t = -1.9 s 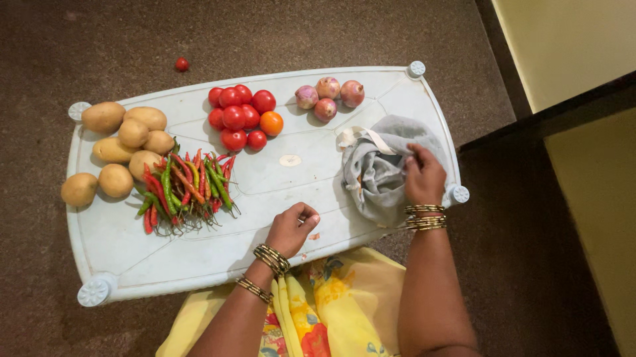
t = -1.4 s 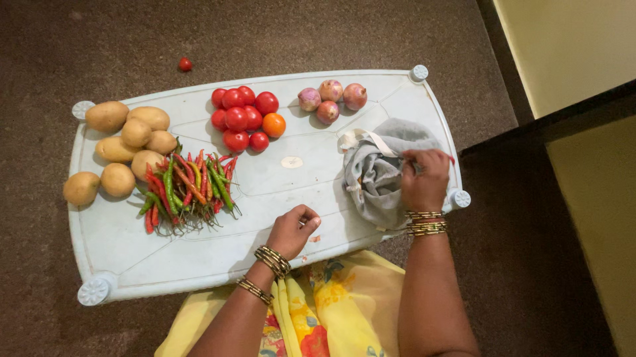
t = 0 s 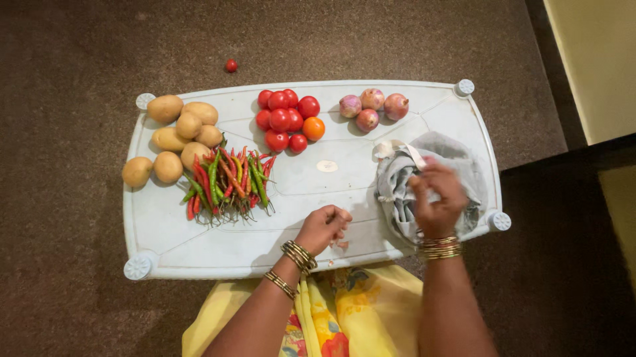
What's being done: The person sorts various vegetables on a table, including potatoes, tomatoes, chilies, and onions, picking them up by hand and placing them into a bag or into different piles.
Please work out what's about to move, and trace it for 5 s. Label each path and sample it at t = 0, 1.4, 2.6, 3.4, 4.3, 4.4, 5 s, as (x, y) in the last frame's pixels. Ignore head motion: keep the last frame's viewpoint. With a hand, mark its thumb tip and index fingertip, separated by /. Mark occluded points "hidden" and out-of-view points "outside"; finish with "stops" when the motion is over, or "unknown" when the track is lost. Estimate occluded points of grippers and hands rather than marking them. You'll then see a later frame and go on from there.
long red chili: (427, 167) (355, 191) (239, 156) hidden (228, 193) stops
round yellow potato: (137, 172) (137, 172) (137, 172) (129, 180) (322, 214) stops
left hand: (347, 215)/(350, 220) (336, 204)/(342, 217) (353, 198)/(357, 206) (314, 189)/(327, 193) (309, 196)/(324, 201) (311, 194)/(326, 202) (309, 195)/(325, 208)
right hand: (415, 174)/(419, 179) (347, 203)/(345, 195) (226, 182)/(236, 168) (138, 189)/(110, 177) (340, 198)/(327, 199) (341, 199)/(330, 198) (335, 213)/(336, 202)

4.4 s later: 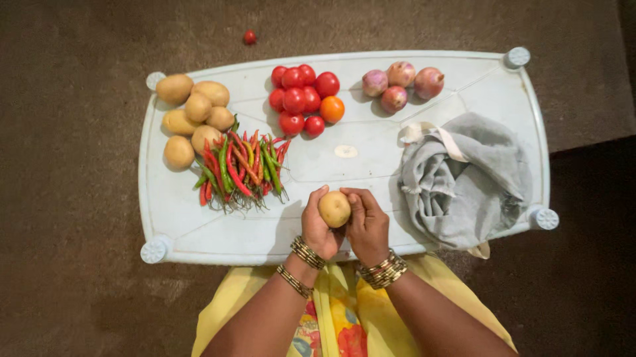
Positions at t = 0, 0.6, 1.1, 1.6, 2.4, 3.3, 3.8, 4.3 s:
round yellow potato: (334, 208) (335, 208) (336, 211) (336, 210) (350, 216) stops
left hand: (324, 185)/(339, 195) (322, 186)/(338, 201) (323, 187)/(340, 203) (324, 186)/(340, 207) (367, 226)/(359, 202) (364, 222)/(356, 206) (367, 223)/(358, 207) (367, 228)/(356, 208)
right hand: (354, 195)/(343, 193) (346, 211)/(348, 198) (346, 213)/(347, 202) (347, 214)/(349, 204) (359, 211)/(362, 205) (362, 207)/(358, 207) (365, 208)/(360, 207) (358, 219)/(359, 208)

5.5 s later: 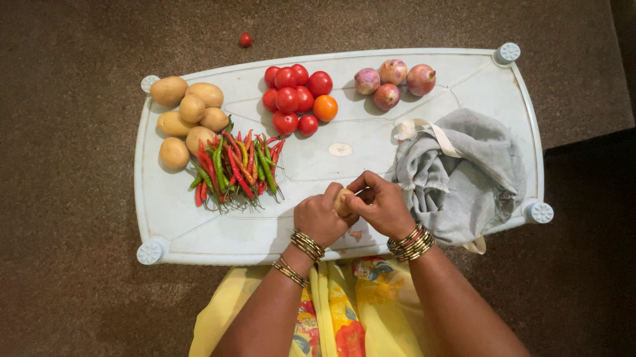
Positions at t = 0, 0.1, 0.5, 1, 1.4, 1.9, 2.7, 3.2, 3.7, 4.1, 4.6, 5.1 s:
round yellow potato: (344, 202) (344, 203) (346, 204) (348, 207) (349, 207) (349, 208) (329, 189) (320, 185) (310, 180) (336, 193) (340, 182) (336, 186)
left hand: (357, 211)/(342, 192) (358, 211)/(342, 194) (362, 213)/(343, 193) (362, 217)/(347, 195) (364, 216)/(346, 200) (364, 218)/(346, 199) (342, 185)/(340, 185) (335, 188)/(343, 186) (293, 166)/(317, 190) (322, 175)/(339, 188) (331, 179)/(339, 170) (335, 178)/(339, 175)
right hand: (347, 197)/(352, 193) (348, 198)/(352, 194) (356, 204)/(351, 192) (351, 202)/(355, 196) (356, 197)/(353, 196) (352, 202)/(355, 198) (355, 183)/(343, 178) (338, 198)/(341, 167) (294, 238)/(309, 189) (341, 186)/(338, 168) (345, 184)/(344, 168) (352, 184)/(345, 174)

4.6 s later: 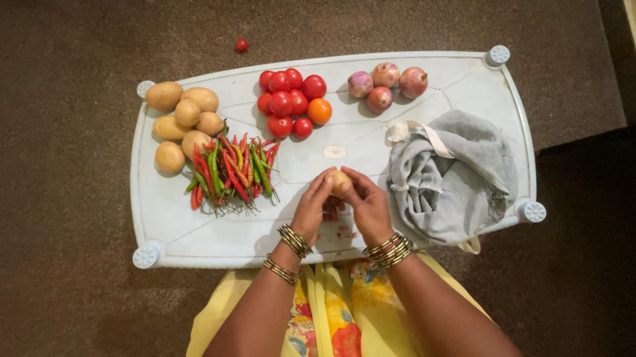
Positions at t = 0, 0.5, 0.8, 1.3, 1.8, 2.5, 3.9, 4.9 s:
round yellow potato: (338, 183) (333, 187) (337, 187) (336, 187) (334, 184) (345, 189) (357, 203) (318, 173)
left hand: (328, 181)/(337, 172) (332, 180)/(336, 176) (332, 183)/(337, 176) (326, 179)/(335, 178) (322, 177)/(329, 180) (333, 184)/(338, 182) (350, 195)/(343, 196) (314, 173)/(316, 168)
right hand: (342, 186)/(342, 169) (349, 185)/(342, 175) (351, 184)/(347, 176) (346, 191)/(346, 177) (349, 184)/(345, 173) (361, 176)/(346, 180) (362, 185)/(353, 185) (323, 203)/(325, 170)

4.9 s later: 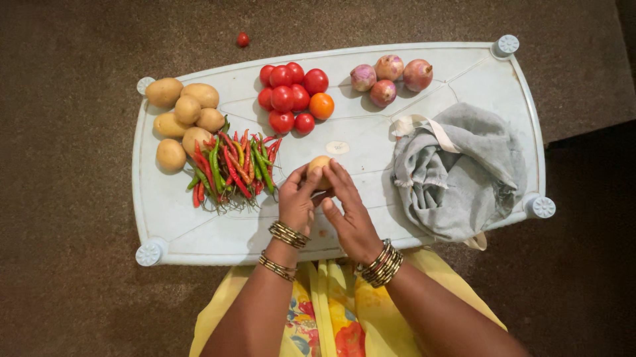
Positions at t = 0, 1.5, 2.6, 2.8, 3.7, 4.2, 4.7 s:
round yellow potato: (320, 172) (360, 202) (359, 200) (345, 188) (350, 190) (359, 199) (346, 186)
left hand: (316, 171)/(318, 166) (351, 201)/(356, 192) (350, 204)/(359, 194) (337, 191)/(347, 186) (341, 193)/(352, 191) (357, 203)/(360, 194) (340, 197)/(344, 186)
right hand: (325, 202)/(327, 168) (375, 164)/(348, 190) (378, 160)/(348, 184) (360, 169)/(342, 168) (364, 173)/(347, 172) (365, 172)/(348, 183) (347, 183)/(345, 168)

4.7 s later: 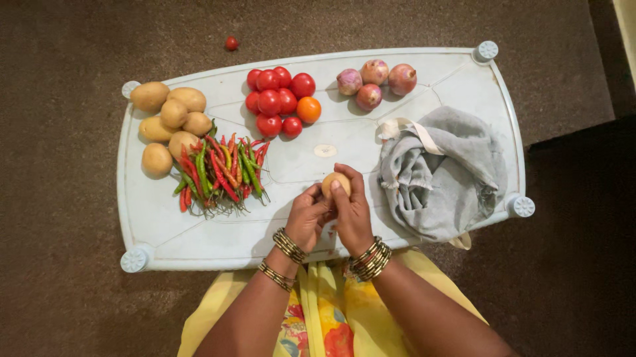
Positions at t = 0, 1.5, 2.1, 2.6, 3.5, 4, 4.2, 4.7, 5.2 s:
round yellow potato: (336, 186) (341, 193) (345, 177) (113, 158) (130, 151) stops
large red onion: (402, 79) (402, 79) (402, 79) (402, 79) (402, 79) (409, 76) (407, 92) (328, 198) (320, 197)
left hand: (330, 198)/(334, 187) (324, 184)/(336, 193) (326, 188)/(329, 193) (322, 180)/(328, 184) (318, 182)/(325, 187) (323, 184)/(330, 190) (321, 184)/(329, 190) (316, 186)/(332, 187) (307, 184)/(322, 192)
right hand: (336, 183)/(334, 169) (353, 174)/(337, 176) (331, 194)/(340, 162) (121, 175)/(99, 146) (288, 117)/(278, 90) (399, 76)/(406, 63) (400, 87)/(408, 77) (316, 211)/(324, 180) (308, 214)/(316, 176)

